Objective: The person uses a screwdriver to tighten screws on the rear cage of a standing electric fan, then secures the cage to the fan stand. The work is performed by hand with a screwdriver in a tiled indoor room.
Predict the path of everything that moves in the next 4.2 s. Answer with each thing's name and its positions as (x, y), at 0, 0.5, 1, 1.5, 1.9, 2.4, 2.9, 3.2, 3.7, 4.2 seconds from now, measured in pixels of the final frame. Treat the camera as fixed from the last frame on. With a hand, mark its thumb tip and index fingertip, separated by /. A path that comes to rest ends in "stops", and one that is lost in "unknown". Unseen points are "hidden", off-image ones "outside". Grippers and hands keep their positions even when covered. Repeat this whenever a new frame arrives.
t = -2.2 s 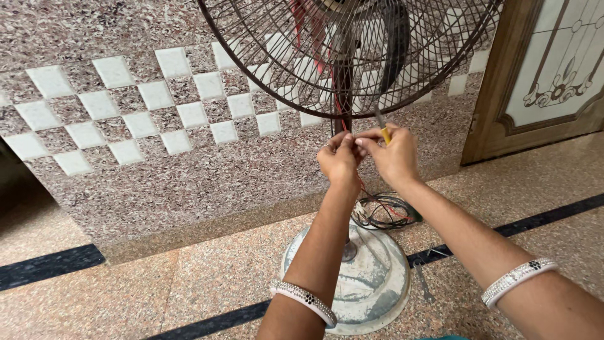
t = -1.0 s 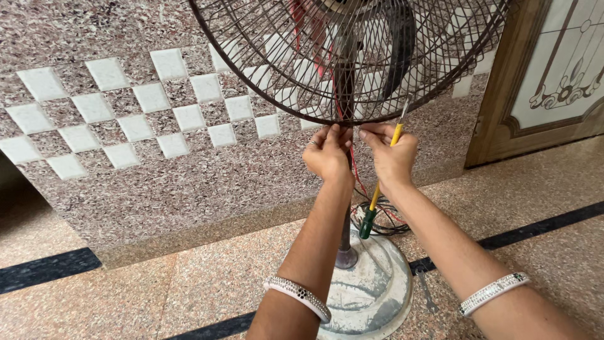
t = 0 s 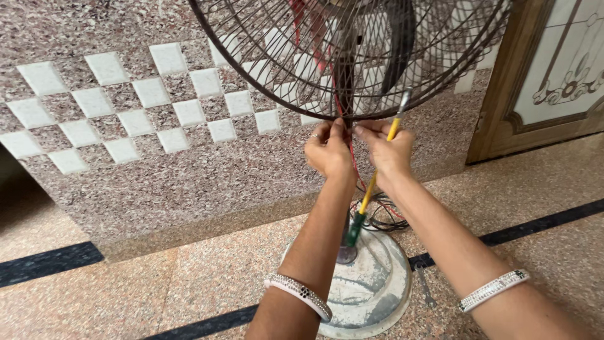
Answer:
yellow screwdriver with green handle: (377, 174) (371, 173) (369, 166) (368, 162) stops
left hand: (339, 120)/(340, 123) (338, 121)/(338, 123) (341, 122)/(340, 122) (344, 128)/(342, 123) (352, 121)/(356, 122) (352, 120)/(355, 122) (353, 121)/(356, 121) (353, 120)/(355, 120) (351, 119)/(353, 116) (350, 119)/(352, 116)
right hand: (358, 132)/(363, 127) (357, 125)/(361, 124) (358, 123)/(363, 126) (367, 121)/(364, 118) (369, 120)/(369, 119) stops

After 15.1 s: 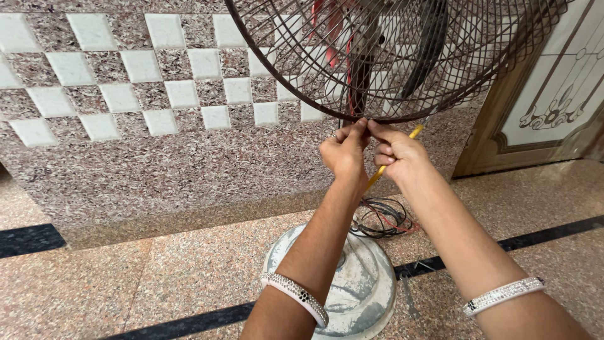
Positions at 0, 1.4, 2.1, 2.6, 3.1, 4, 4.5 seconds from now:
yellow screwdriver with green handle: (379, 173) (409, 196) (436, 188) (453, 189) (433, 170) (410, 165) (399, 174)
left hand: (363, 122)/(364, 126) (388, 138)/(387, 136) (367, 130)/(369, 134) (368, 131)/(369, 131) (363, 129)/(363, 128) (356, 126)/(357, 126) (355, 126)/(356, 129)
right hand: (374, 122)/(377, 126) (381, 155)/(384, 154) (406, 146)/(407, 136) (403, 153)/(407, 146) (380, 142)/(386, 123) (375, 129)/(376, 126) (373, 129)/(374, 125)

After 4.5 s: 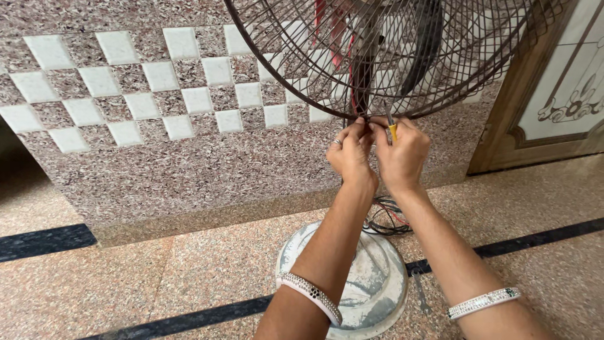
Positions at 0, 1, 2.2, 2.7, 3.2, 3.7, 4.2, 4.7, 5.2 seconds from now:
yellow screwdriver with green handle: (402, 167) (400, 171) (368, 179) (373, 181) (382, 181) (375, 179) (380, 182) (379, 178) (379, 175)
right hand: (376, 124)/(376, 120) (382, 124)/(383, 122) (378, 128)/(380, 128) (383, 126)/(385, 129) (387, 129)/(386, 127) (378, 126)/(385, 130) (383, 129)/(387, 130) (384, 125)/(385, 124) (382, 124)/(383, 123)

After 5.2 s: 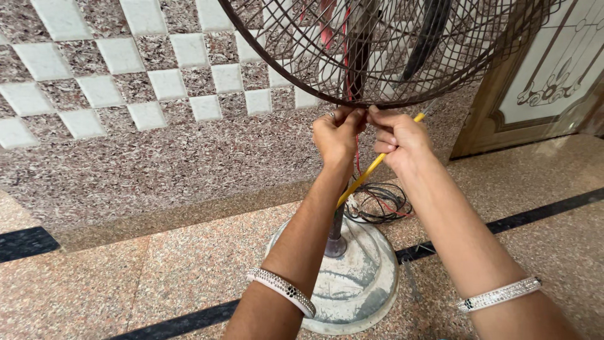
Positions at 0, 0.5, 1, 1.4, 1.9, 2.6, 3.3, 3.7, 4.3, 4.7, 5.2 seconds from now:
yellow screwdriver with green handle: (373, 167) (375, 163) (376, 164) (377, 160) (375, 160) (376, 161) (378, 169) (404, 182) (465, 168) (501, 139) (501, 130)
left hand: (358, 110)/(363, 111) (359, 111)/(362, 111) (359, 111)/(363, 112) (364, 106)/(365, 112) (362, 109)/(357, 111) (361, 110)/(361, 109) (362, 112)/(363, 113) (392, 114)/(383, 111) (368, 114)/(373, 113) (368, 107)/(373, 108) (368, 106)/(371, 106)
right hand: (375, 112)/(376, 111) (379, 113)/(378, 111) (377, 111)/(378, 109) (378, 109)/(378, 108) (373, 108)/(377, 111) (372, 110)/(375, 113) (374, 116)/(376, 117) (385, 129)/(382, 135) (407, 138)/(401, 129) (423, 119)/(415, 110) (425, 115)/(414, 105)

